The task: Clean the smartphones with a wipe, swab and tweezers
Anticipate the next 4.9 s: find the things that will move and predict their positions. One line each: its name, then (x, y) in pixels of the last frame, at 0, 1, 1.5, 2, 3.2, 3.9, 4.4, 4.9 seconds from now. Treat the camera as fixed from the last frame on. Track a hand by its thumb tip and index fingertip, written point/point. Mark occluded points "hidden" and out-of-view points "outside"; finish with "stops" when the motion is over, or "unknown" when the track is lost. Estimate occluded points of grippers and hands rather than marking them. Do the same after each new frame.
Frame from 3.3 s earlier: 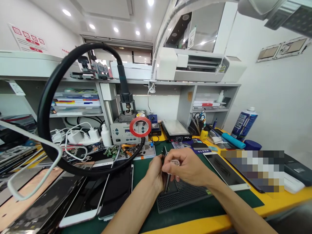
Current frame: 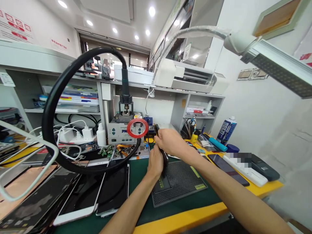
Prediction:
blue smartphone: (163, 156) (162, 161) (160, 159) (162, 160) (158, 164) stops
blue spray can: (226, 131) (226, 131) (227, 130) hidden (167, 132) (176, 138) (172, 138) (156, 133)
left hand: (156, 142)/(163, 152) (158, 145)/(162, 156) (159, 142)/(160, 154) (159, 142)/(162, 154) (156, 145)/(158, 157) (155, 146)/(158, 159) unknown
right hand: (159, 137)/(162, 143) (240, 121)/(239, 124) (227, 124)/(236, 127) unknown

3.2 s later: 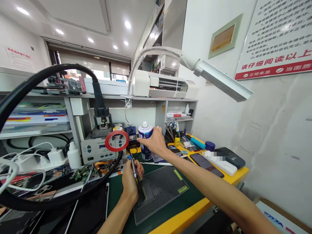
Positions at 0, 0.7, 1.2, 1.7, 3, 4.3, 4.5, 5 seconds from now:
blue spray can: (146, 141) (155, 146) (150, 146) (134, 145) (141, 146) stops
right hand: (138, 138)/(151, 132) (155, 143)/(161, 138) (149, 151)/(153, 140) (133, 155)/(134, 140) (145, 139)/(152, 139) (150, 148)/(155, 140) (157, 146)/(159, 146) (155, 152)/(161, 149)

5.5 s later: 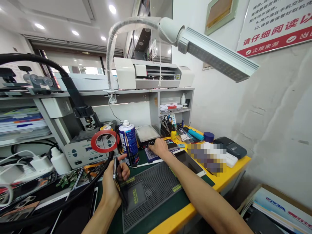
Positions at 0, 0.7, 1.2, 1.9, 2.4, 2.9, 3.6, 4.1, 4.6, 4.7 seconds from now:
blue smartphone: (119, 181) (119, 181) (119, 181) (119, 181) (119, 181) (117, 180) (113, 179) stops
left hand: (120, 157)/(127, 154) (118, 156)/(126, 154) (118, 156)/(127, 154) (118, 157)/(127, 155) (118, 156)/(127, 156) (116, 157)/(124, 155) (109, 156)/(119, 155) (109, 157)/(120, 156) (110, 157)/(121, 157) (111, 157)/(121, 159)
right hand: (150, 145)/(156, 144) (162, 133)/(162, 135) (149, 144)/(148, 138) (152, 143)/(148, 140) (134, 151)/(135, 141) (128, 156)/(133, 150) (128, 156)/(133, 149) (125, 155)/(135, 145) (141, 142)/(139, 141) (146, 140)/(142, 140)

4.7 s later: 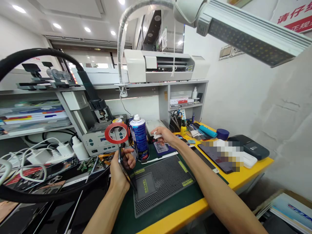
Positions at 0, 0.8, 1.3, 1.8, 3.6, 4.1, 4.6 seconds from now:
blue smartphone: (126, 169) (137, 174) (139, 175) (140, 176) (144, 179) (143, 179) (138, 179)
white wipe: (157, 136) (134, 153) (127, 170) (131, 165) (133, 162) (130, 162) (126, 156)
left hand: (124, 148)/(132, 150) (133, 149)/(141, 162) unknown
right hand: (156, 134)/(152, 134) (134, 153)/(130, 153) (126, 167)/(129, 170) (130, 167)/(141, 160) (137, 160)/(146, 167) (134, 165)/(143, 172) (130, 153)/(137, 154)

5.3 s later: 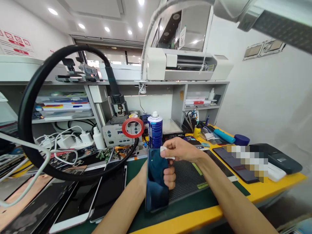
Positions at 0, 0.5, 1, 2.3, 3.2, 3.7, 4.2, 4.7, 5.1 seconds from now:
blue smartphone: (157, 180) (162, 174) (163, 182) (162, 183) (162, 187) (163, 187) (162, 181) (161, 181) (159, 179)
white wipe: (165, 152) (171, 142) (158, 152) (157, 160) (156, 163) (155, 163) (155, 167) (158, 176) (161, 189)
left hand: (169, 157)/(172, 164) (157, 145)/(177, 158) (154, 151)/(179, 175) (155, 153)/(176, 174) (155, 155)/(174, 174) (156, 156)/(172, 169) (152, 153)/(163, 157) (153, 152)/(168, 158) (151, 153)/(167, 159)
right hand: (163, 156)/(167, 156) (168, 141)/(171, 146) (156, 154)/(155, 153) (153, 164)/(156, 158) (153, 166)/(156, 161) (151, 165)/(155, 161) (152, 171)/(160, 143) (155, 178)/(172, 147) (156, 192)/(166, 169)

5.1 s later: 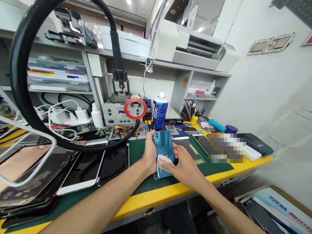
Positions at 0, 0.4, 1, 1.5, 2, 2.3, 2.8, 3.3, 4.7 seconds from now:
white wipe: (165, 162) (164, 171) (172, 153) (179, 120) (164, 90) (163, 95) (164, 94) (165, 94) (177, 109)
right hand: (161, 164)/(169, 147) (161, 170)/(171, 158) (171, 151)/(176, 160) (176, 115)/(177, 121) (165, 87)/(165, 92) (166, 93)/(166, 97) (163, 92)/(161, 94) (166, 93)/(161, 93) (176, 106)/(174, 103)

